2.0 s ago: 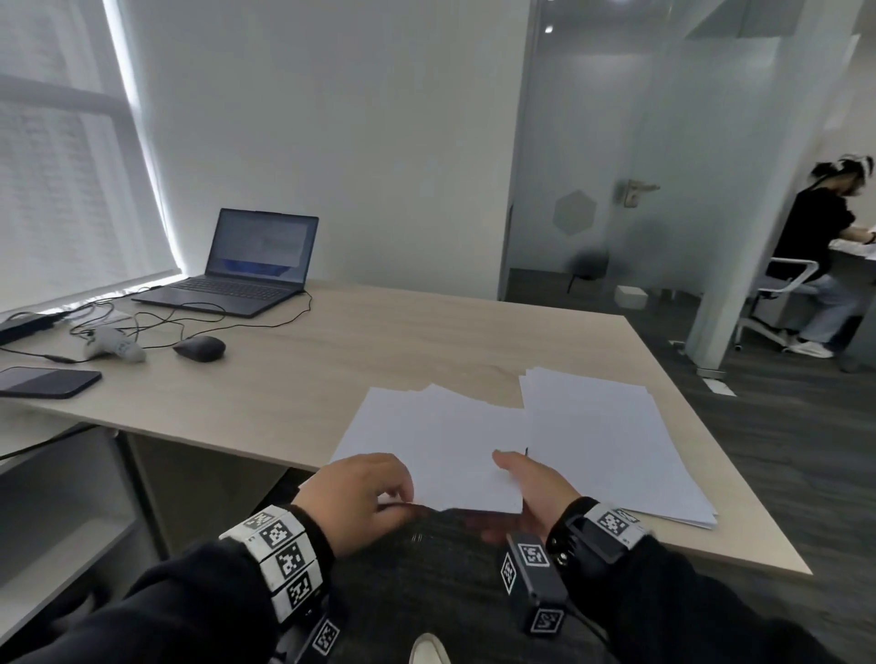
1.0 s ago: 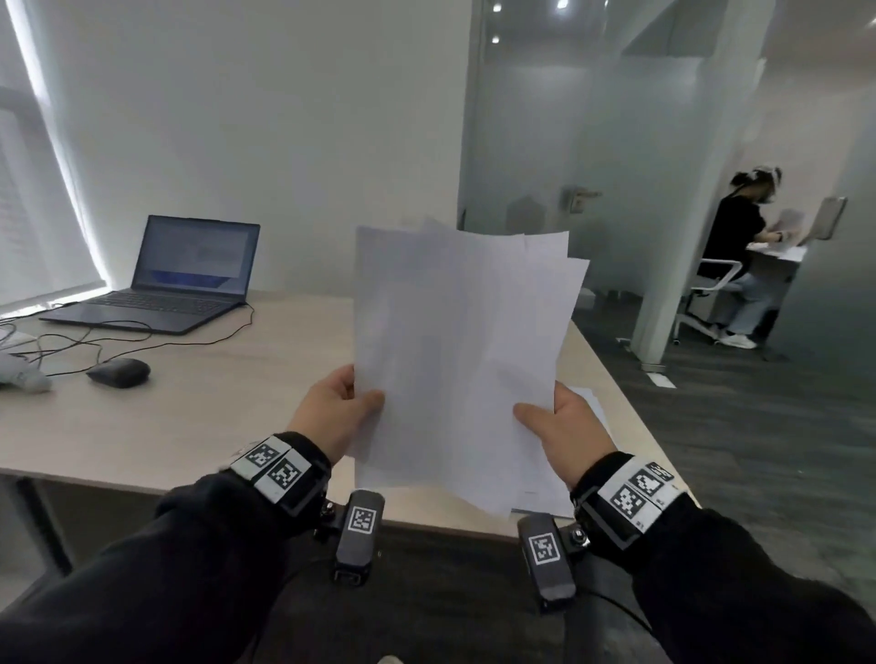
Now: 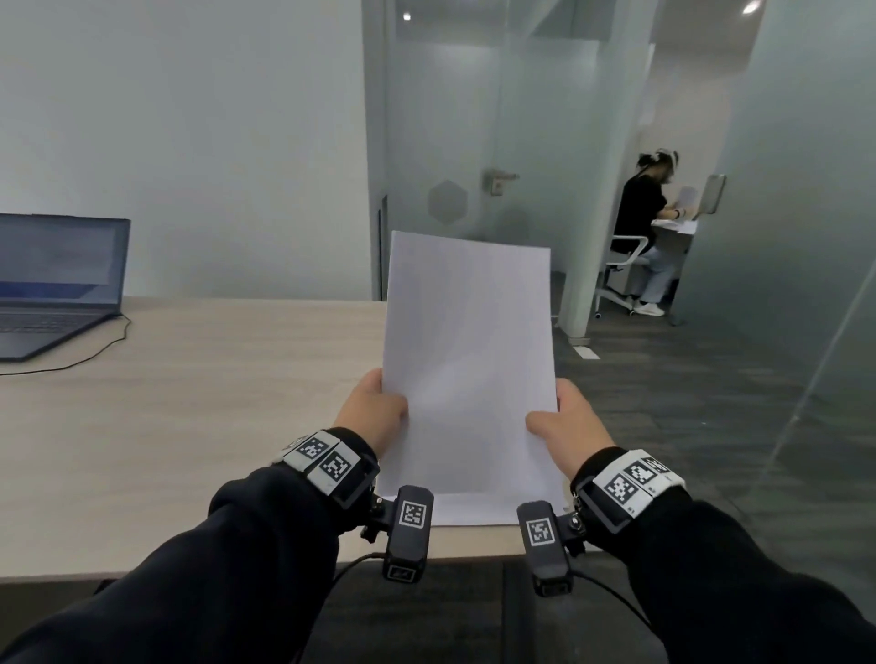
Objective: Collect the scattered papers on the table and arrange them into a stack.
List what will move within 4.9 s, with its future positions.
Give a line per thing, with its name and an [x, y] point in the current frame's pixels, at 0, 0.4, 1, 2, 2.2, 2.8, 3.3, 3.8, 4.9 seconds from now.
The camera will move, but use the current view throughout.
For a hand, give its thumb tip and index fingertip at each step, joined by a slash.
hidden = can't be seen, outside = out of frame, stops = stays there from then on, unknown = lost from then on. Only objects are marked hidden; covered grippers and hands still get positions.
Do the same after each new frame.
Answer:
loose bunch of white paper sheets: [469, 367] [461, 449] hidden hidden hidden hidden hidden hidden hidden
stack of white paper: [472, 511] [472, 511] [506, 456] [477, 408] [436, 335] [408, 350] [412, 353] [410, 363] [410, 363]
left hand: [400, 409]/[413, 389] [407, 452]/[391, 420] [446, 477]/[438, 440] [404, 395]/[405, 389] [361, 354]/[365, 344] [350, 359]/[341, 331] [347, 296]/[318, 249] [331, 229]/[342, 245] [369, 351]/[361, 359]
right hand: [534, 420]/[528, 392] [527, 451]/[533, 439] [596, 463]/[599, 478] [544, 407]/[532, 377] [503, 366]/[496, 336] [475, 337]/[474, 320] [490, 283]/[483, 280] [496, 235]/[481, 253] [464, 351]/[463, 349]

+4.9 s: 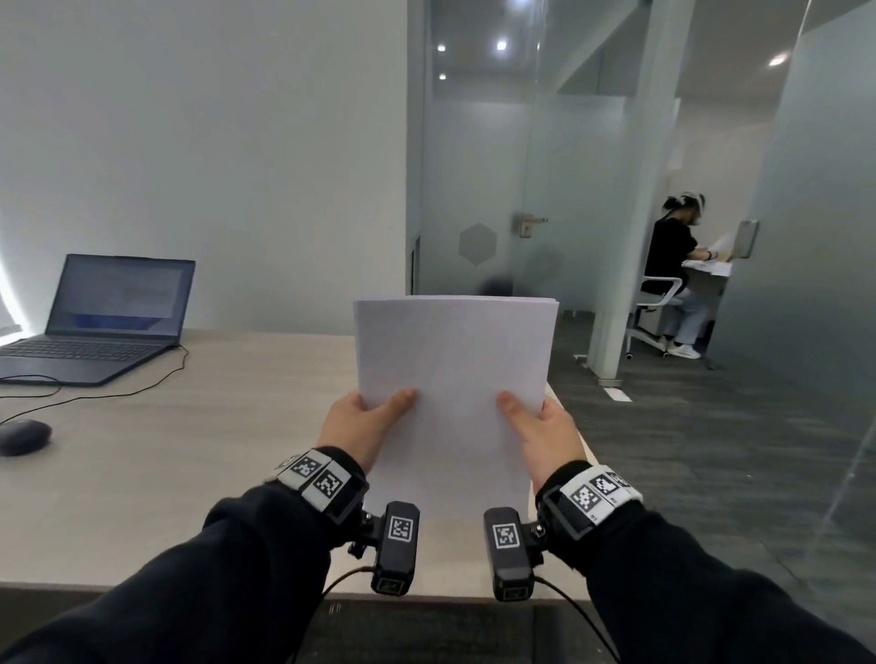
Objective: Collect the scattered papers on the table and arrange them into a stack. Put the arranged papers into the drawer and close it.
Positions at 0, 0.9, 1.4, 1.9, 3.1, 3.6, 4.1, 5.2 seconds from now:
stack of white paper: [453, 404] [453, 412] [437, 411] [285, 433] hidden hidden hidden hidden
left hand: [413, 390]/[404, 397] [397, 423]/[390, 415] [375, 464]/[370, 444] [154, 554]/[173, 553] unknown
right hand: [500, 393]/[499, 391] [494, 432]/[497, 419] [479, 441]/[478, 431] [309, 464]/[309, 459] unknown

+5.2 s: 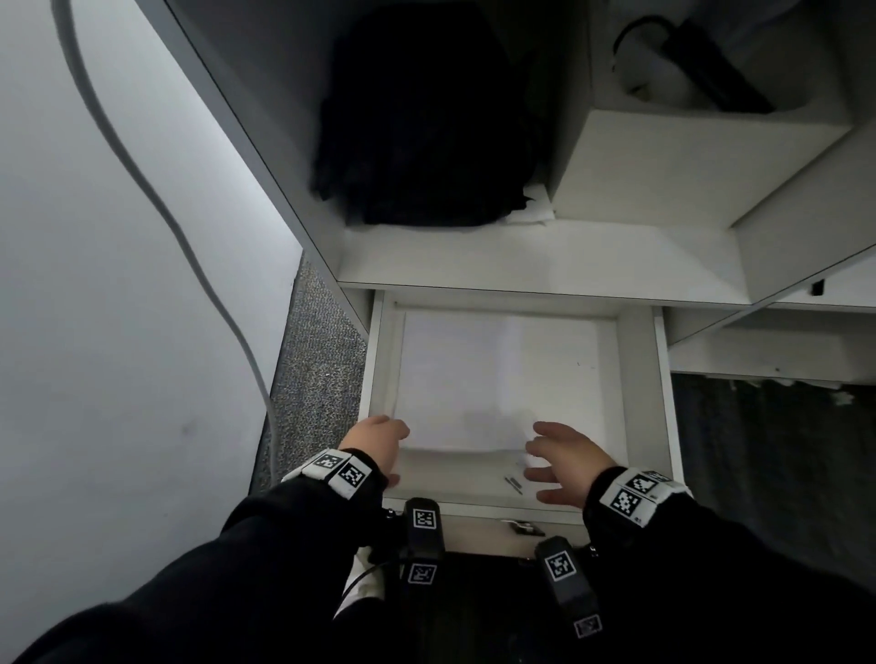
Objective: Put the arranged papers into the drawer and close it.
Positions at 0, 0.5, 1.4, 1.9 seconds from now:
white drawer with wooden front: [513, 411] [511, 446] [522, 348] [526, 325]
left hand: [407, 429]/[399, 420] [446, 502]/[457, 518] [462, 409]/[447, 367] [461, 359]/[445, 314]
right hand: [526, 446]/[527, 426] [564, 515]/[568, 543] [611, 410]/[606, 381] [601, 383]/[599, 340]

